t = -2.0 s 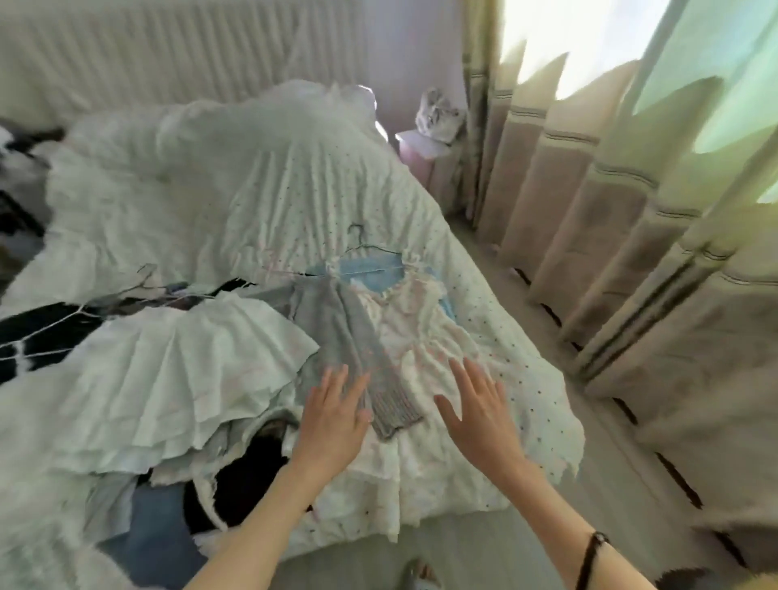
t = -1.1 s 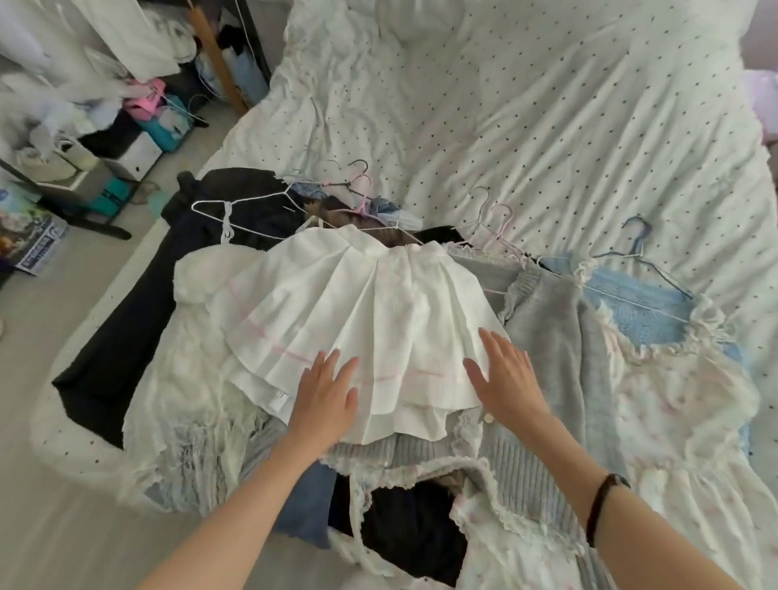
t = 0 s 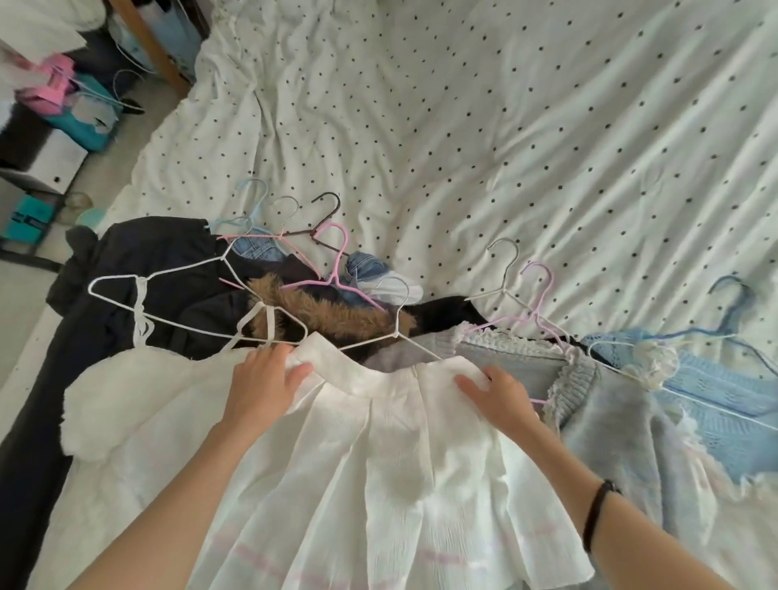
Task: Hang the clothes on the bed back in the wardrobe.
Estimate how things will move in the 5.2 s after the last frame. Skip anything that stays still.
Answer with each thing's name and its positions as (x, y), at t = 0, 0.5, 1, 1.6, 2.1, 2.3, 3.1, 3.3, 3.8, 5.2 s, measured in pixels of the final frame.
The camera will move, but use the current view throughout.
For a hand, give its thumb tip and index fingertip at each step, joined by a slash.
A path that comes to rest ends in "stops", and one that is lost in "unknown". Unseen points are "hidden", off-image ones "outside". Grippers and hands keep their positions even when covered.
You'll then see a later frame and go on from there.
white pleated skirt on hanger: (389, 468) outside hidden hidden hidden hidden hidden hidden hidden hidden
left hand: (306, 358)/(290, 347) (406, 529)/(375, 484) unknown
right hand: (458, 375)/(478, 386) (703, 585)/outside unknown

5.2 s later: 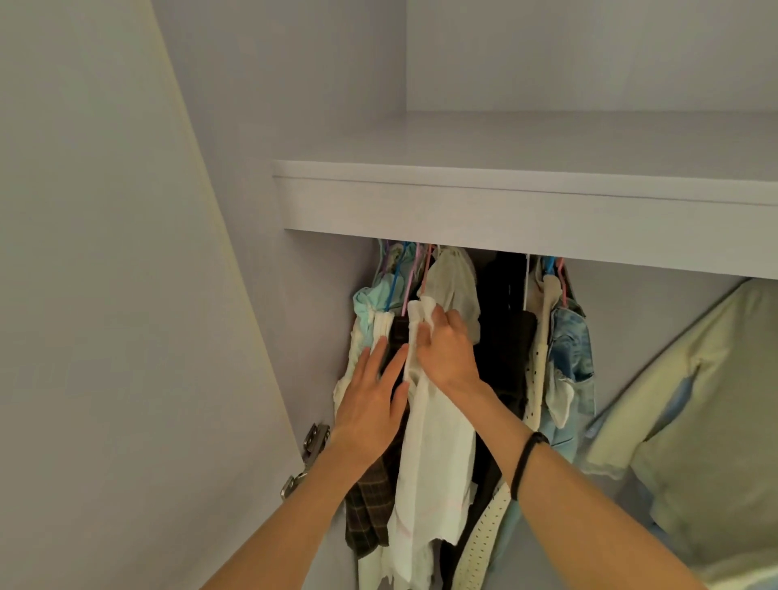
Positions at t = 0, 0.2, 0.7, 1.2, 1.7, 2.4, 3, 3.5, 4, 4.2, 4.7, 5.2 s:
white pleated skirt on hanger: (435, 438) (435, 446) (460, 417) hidden hidden hidden hidden hidden hidden hidden hidden hidden
left hand: (407, 379)/(404, 339) (388, 400)/(393, 357) outside/(308, 578) unknown
right hand: (423, 324)/(435, 308) (417, 342)/(438, 309) (383, 556)/(369, 480) unknown

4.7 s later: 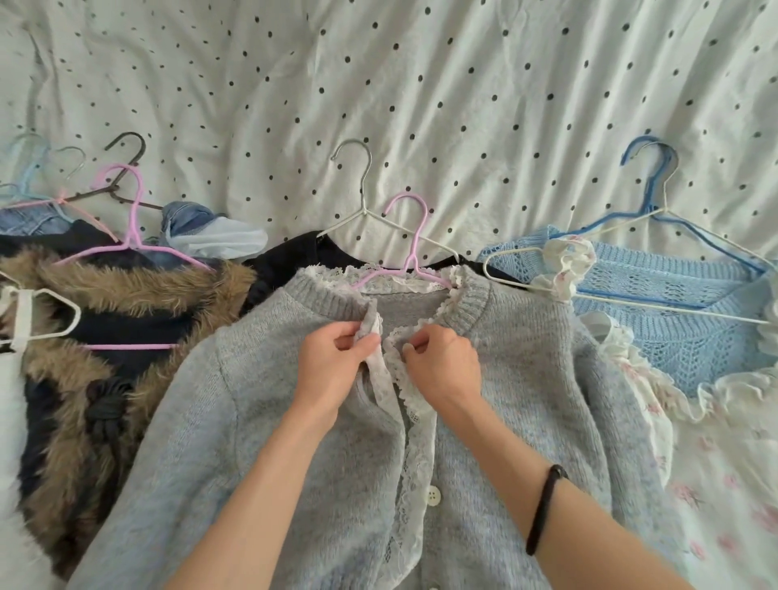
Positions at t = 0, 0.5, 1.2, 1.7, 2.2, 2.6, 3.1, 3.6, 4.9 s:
grey lace-trimmed cardigan on pink hanger: (395, 444) (390, 463) (396, 472) (399, 475) (400, 472) (403, 451) (411, 497) outside hidden
left hand: (378, 333)/(379, 327) (365, 343)/(373, 341) (383, 352)/(392, 350) (394, 352)/(399, 357) (389, 353)/(395, 355) (288, 298)/(288, 280) (274, 351)/(268, 346) unknown
right hand: (411, 339)/(412, 339) (402, 331)/(398, 339) (396, 353)/(389, 355) (393, 343)/(391, 352) (411, 347)/(408, 347) (476, 281)/(482, 264) (489, 318)/(494, 308) unknown

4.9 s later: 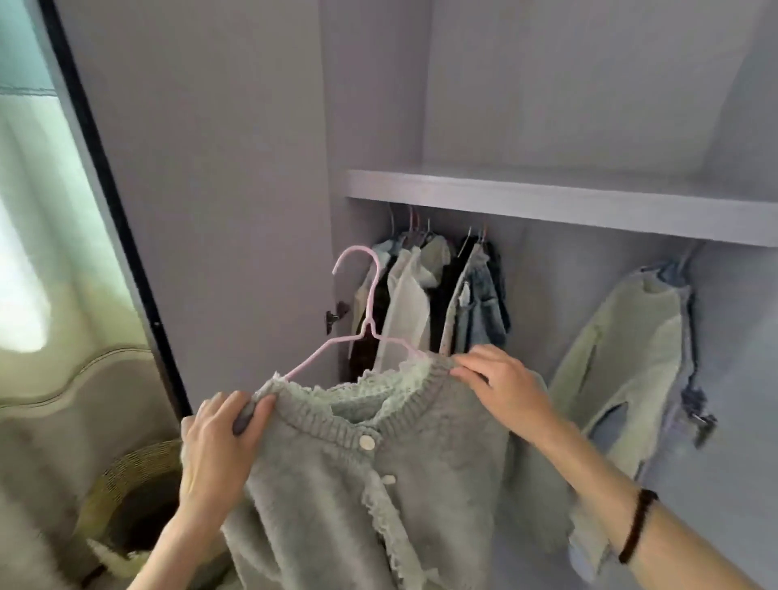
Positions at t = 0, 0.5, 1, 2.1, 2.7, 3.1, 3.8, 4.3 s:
grey lace-trimmed cardigan on pink hanger: (377, 493) (428, 493) (486, 517) (587, 345) (603, 351) (594, 352) hidden hidden
left hand: (268, 401)/(250, 431) (364, 377)/(350, 393) (433, 355)/(438, 338) (519, 201)/(522, 177) (519, 199)/(523, 178) (489, 223)/(502, 197) (153, 427)/(140, 392) unknown
right hand: (453, 370)/(452, 366) (532, 414)/(543, 430) (600, 452)/(613, 490) (630, 290)/(629, 302) (664, 305)/(674, 309) (594, 292)/(615, 284) (216, 369)/(217, 334) outside

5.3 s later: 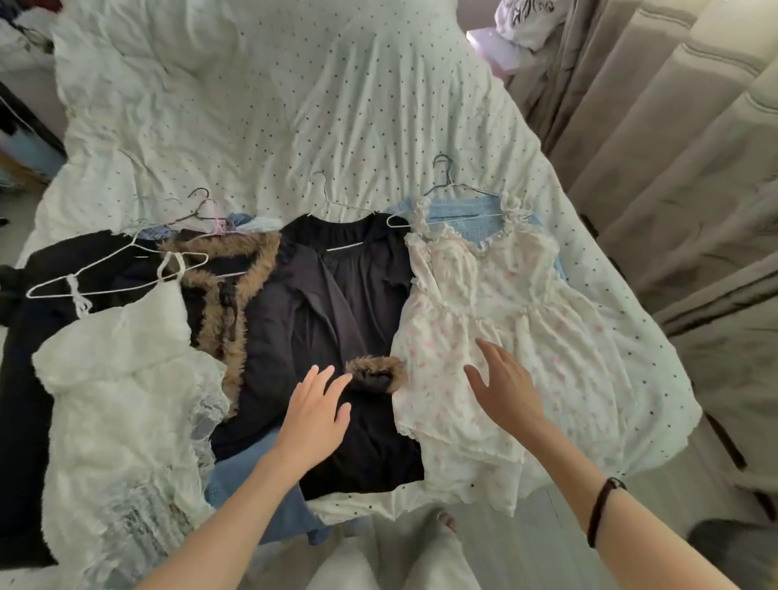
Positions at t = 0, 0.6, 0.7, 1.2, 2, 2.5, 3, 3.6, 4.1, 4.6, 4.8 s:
white floral dress on hanger: (492, 341) (492, 341) (492, 341) (479, 346) (506, 321) (552, 358) (776, 584) outside outside outside outside
left hand: (346, 397)/(347, 365) (409, 252)/(403, 238) (408, 235)/(402, 221) (429, 211)/(416, 208) (516, 109)/(489, 122) outside unknown
right hand: (466, 364)/(477, 336) (518, 223)/(525, 214) (516, 211)/(523, 203) (504, 197)/(513, 202) (676, 129)/(673, 136) outside unknown

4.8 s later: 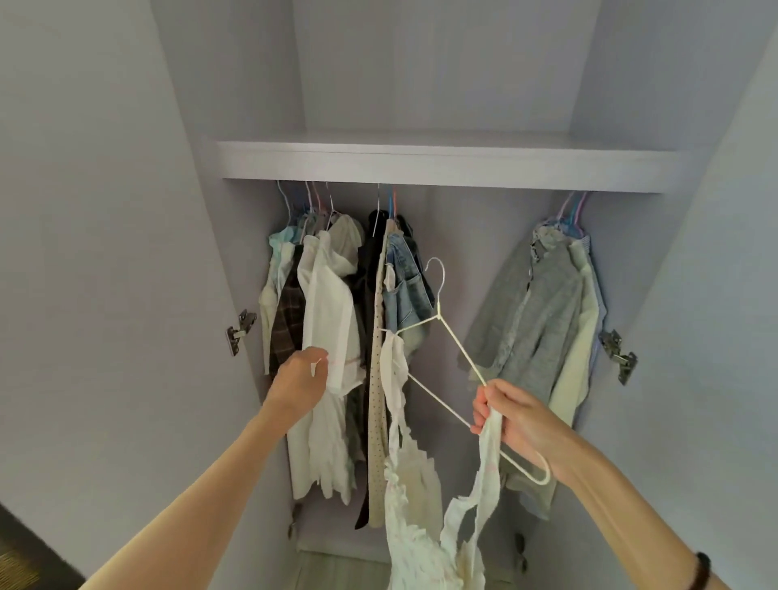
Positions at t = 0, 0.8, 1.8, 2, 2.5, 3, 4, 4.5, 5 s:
white floral dress on hanger: (428, 529) (458, 356) (469, 442) (473, 464) (456, 498) (381, 447) (337, 354) (343, 342) (338, 344)
bunch of hanging jeans, cream and black garments: (391, 310) (398, 289) (429, 309) (424, 299) stops
left hand: (319, 359)/(327, 352) (402, 265)/(369, 243) (439, 281)/(416, 271) (390, 285)/(382, 269) (326, 294)/(323, 275) (309, 293)/(313, 274) (302, 285)/(311, 270) (309, 274)/(304, 257) (309, 280)/(306, 258)
right hand: (481, 390)/(483, 409) (499, 299)/(489, 304) (522, 359)/(513, 366) (520, 373)/(512, 382) (468, 380)/(464, 393) (413, 324)/(401, 334) (361, 240)/(353, 243) (357, 239)/(361, 233) (325, 246)/(332, 236)

